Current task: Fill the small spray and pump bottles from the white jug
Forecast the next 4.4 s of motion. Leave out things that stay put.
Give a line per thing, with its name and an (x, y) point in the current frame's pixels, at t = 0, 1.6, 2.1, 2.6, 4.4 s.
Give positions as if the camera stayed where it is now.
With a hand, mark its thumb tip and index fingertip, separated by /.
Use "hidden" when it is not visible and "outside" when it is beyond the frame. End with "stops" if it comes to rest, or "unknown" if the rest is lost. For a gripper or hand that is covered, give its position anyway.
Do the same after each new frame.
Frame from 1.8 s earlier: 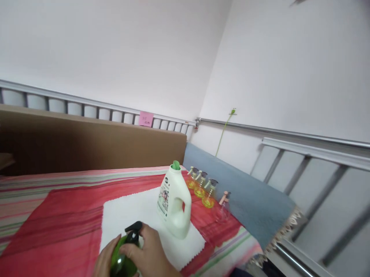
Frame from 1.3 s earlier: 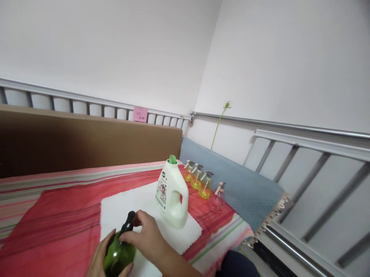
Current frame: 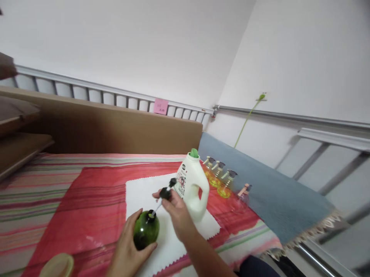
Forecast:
black pump head with tube: (166, 192) (140, 197) stops
white jug with green spout: (193, 186) (193, 186) (191, 190) (201, 213) hidden
right hand: (162, 199)/(160, 193) (206, 192)/(207, 187) (197, 179)/(201, 187) (211, 196)/(215, 205) unknown

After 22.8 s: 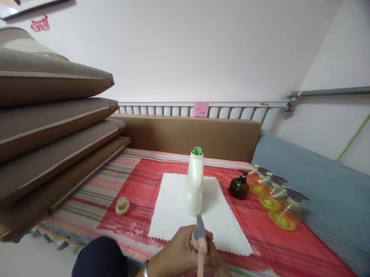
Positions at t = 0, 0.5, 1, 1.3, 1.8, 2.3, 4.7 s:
white jug with green spout: (195, 182) (195, 182) (195, 182) (195, 182) (195, 182) (195, 182) (178, 181)
clear pink spray bottle: (244, 247) (192, 262) (197, 250) (199, 252) (201, 254) (200, 255) hidden
grey and pink trigger spray head: (201, 235) (182, 217) (188, 204) (194, 200) (192, 203) (187, 205) (163, 173)
left hand: (214, 267)/(213, 235) (195, 229)/(194, 213) (190, 214)/(191, 198) (192, 214)/(193, 201) (198, 222)/(195, 209) (192, 211)/(193, 203) (174, 177)/(172, 179)

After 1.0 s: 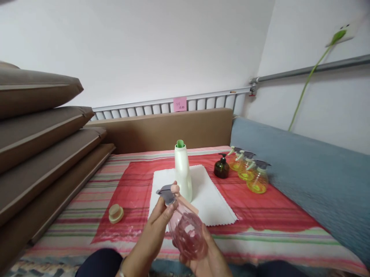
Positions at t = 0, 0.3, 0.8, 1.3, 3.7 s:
white jug with green spout: (183, 172) (183, 172) (183, 172) (183, 172) (167, 176)
grey and pink trigger spray head: (169, 193) (173, 188) (170, 191) (167, 194) (145, 172)
left hand: (176, 202)/(177, 188) (178, 201)/(179, 190) (183, 207)/(181, 197) (178, 199)/(179, 192) (161, 174)/(160, 175)

